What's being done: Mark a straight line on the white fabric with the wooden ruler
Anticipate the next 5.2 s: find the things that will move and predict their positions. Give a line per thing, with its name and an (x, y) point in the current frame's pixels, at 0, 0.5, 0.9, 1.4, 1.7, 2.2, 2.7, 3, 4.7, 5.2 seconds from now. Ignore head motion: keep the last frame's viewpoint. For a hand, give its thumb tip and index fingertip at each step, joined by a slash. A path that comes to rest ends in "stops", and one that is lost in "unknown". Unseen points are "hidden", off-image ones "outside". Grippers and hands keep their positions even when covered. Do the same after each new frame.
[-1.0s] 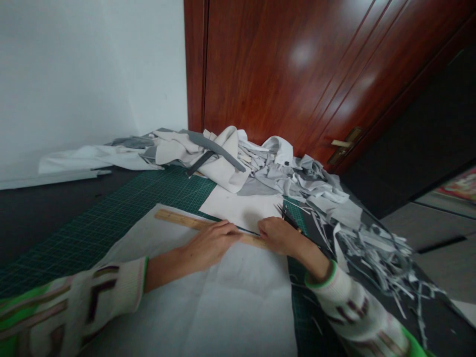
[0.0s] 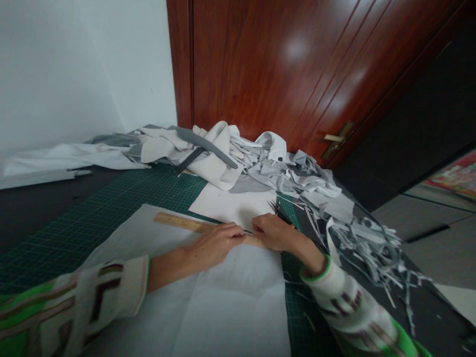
wooden ruler: (214, 230) (214, 231) (215, 231) (217, 231) (216, 240) (210, 265) (210, 267) (207, 269) (254, 191) (262, 197)
white fabric sheet: (196, 302) (196, 302) (196, 302) (196, 302) (196, 302) (196, 302) (196, 302) (196, 302) (172, 307) (161, 270)
pink tailor's chalk: hidden hidden hidden hidden (277, 237) (274, 202) (262, 199) (257, 206) hidden hidden
left hand: (241, 240)/(245, 242) (238, 241)/(247, 240) (237, 242)/(247, 239) (237, 241)/(249, 239) (236, 250)/(248, 243) (227, 279)/(244, 266) (228, 285)/(245, 262) (184, 320)/(208, 257) (137, 232)/(136, 235) (186, 168)/(182, 175)
right hand: (256, 232)/(257, 236) (267, 233)/(266, 237) (275, 235)/(274, 239) (285, 230)/(285, 235) (278, 232)/(277, 239) (270, 204)/(269, 206) (256, 201)/(259, 202) (280, 240)/(276, 243) (265, 223)/(263, 218) (255, 287)/(260, 302)

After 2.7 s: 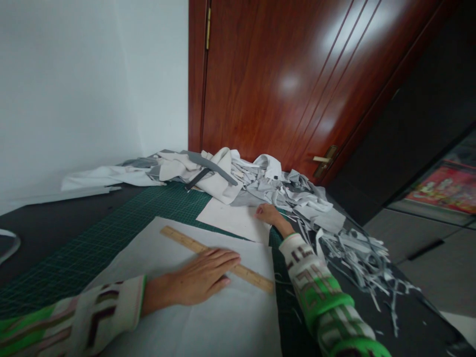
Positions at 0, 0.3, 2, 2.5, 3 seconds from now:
wooden ruler: (214, 258) (213, 256) (251, 203) (258, 208) (258, 208)
white fabric sheet: (192, 315) (192, 315) (179, 308) (173, 271) (186, 277)
left hand: (228, 280)/(243, 262) (193, 304)/(213, 254) (158, 234)/(156, 238) (198, 184)/(194, 190) (228, 199)/(230, 198)
right hand: (255, 214)/(257, 214) (273, 244)/(270, 248) (262, 232)/(260, 228) (251, 285)/(256, 298) (238, 315)/outside

